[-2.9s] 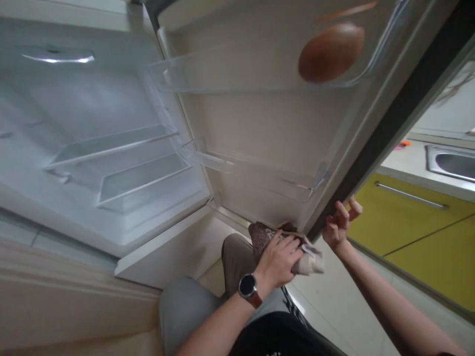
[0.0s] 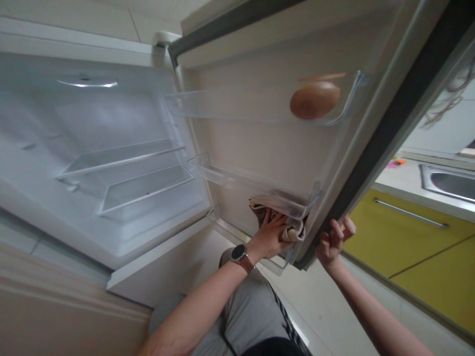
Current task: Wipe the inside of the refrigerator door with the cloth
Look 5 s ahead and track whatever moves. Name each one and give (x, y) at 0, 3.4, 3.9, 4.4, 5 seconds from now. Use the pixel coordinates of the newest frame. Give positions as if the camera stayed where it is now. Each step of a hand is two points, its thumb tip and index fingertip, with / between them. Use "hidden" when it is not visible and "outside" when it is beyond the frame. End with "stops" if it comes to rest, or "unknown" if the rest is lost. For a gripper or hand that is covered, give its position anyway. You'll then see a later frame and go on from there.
brown and beige patterned cloth: (278, 217) (271, 235) (235, 216) (247, 222) (271, 235)
refrigerator door with clear shelves: (271, 146) (260, 151) (253, 150) (255, 151) (260, 147)
left hand: (296, 241)/(300, 230) (261, 216)/(273, 217) (222, 202)/(232, 199) unknown
right hand: (322, 234)/(328, 223) (320, 235)/(326, 223) (320, 236)/(325, 224) (322, 229)/(327, 218) (323, 203)/(326, 194)

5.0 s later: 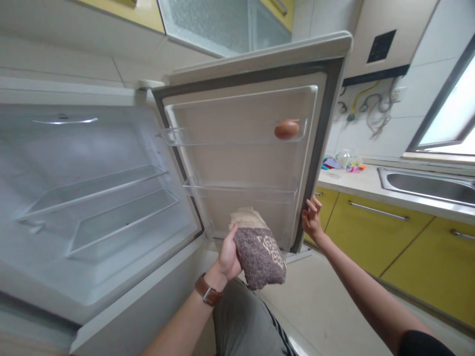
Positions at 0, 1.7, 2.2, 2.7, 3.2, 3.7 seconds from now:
brown and beige patterned cloth: (258, 249) (349, 64) (328, 146) (299, 245) (308, 219) (360, 62)
refrigerator door with clear shelves: (241, 166) (237, 175) (235, 173) (236, 172) (234, 171) (231, 165)
left hand: (240, 223)/(257, 227) (238, 242)/(239, 243) (237, 243)/(239, 245) stops
right hand: (303, 212)/(304, 202) (327, 82)/(331, 77) (318, 157)/(323, 151) (293, 249)/(296, 246) (303, 222)/(307, 220) (339, 87)/(342, 85)

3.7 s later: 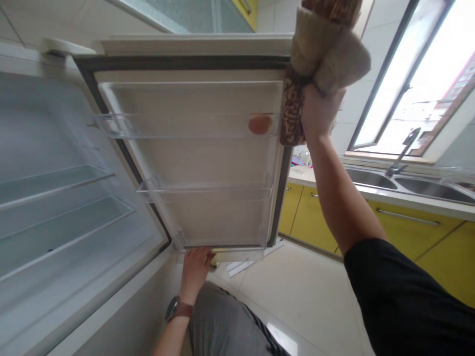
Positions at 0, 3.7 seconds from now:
brown and beige patterned cloth: (321, 64) (240, 292)
refrigerator door with clear shelves: (200, 163) (221, 166)
left hand: (212, 252)/(213, 253) (221, 282)/(227, 276)
right hand: (304, 86)/(306, 85) (244, 266)/(243, 257)

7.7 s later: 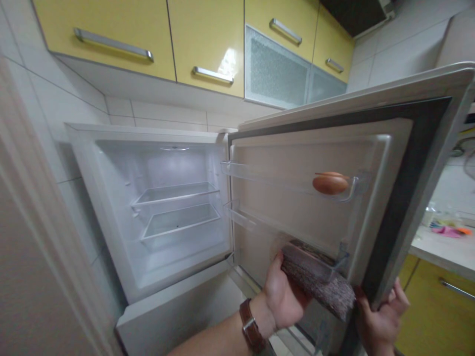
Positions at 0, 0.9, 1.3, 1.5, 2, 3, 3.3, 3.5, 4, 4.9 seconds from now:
brown and beige patterned cloth: (315, 275) (233, 226) (314, 288) (285, 277) (211, 189) (238, 205) (258, 218) (287, 231) (307, 234) (292, 235)
refrigerator door with clear shelves: hidden (298, 224) (300, 224) (298, 224) (297, 223) (293, 219) (292, 217) (291, 216) stops
left hand: (284, 248)/(309, 251) (220, 220)/(228, 214) (282, 249)/(303, 254) (262, 244)/(278, 246) (219, 196)/(220, 192) (250, 210)/(243, 214) (275, 225)/(265, 230) (309, 246)/(297, 246) (339, 253)/(326, 254) (307, 242)/(293, 246)

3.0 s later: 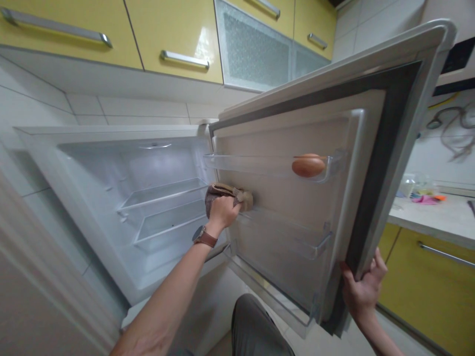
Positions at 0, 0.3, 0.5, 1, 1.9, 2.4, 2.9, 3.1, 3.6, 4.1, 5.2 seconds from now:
brown and beige patterned cloth: (228, 198) (247, 208) (275, 218) (294, 218) (280, 221) (233, 200) stops
left hand: (240, 202)/(234, 207) (265, 213)/(256, 219) (296, 230)/(286, 231) (324, 233)/(313, 235) (295, 226)/(283, 232) (239, 202)/(236, 206) stops

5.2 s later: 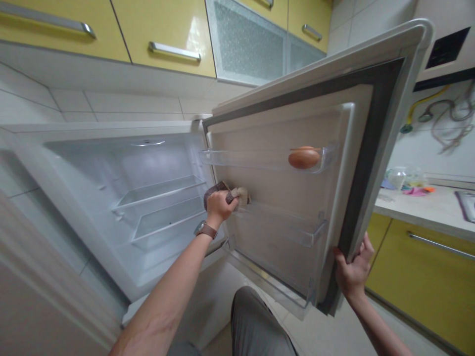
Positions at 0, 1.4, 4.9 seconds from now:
brown and beige patterned cloth: (226, 194) (227, 194) (249, 200)
left hand: (236, 198)/(230, 203) (235, 198)/(231, 203) (258, 199)/(250, 199)

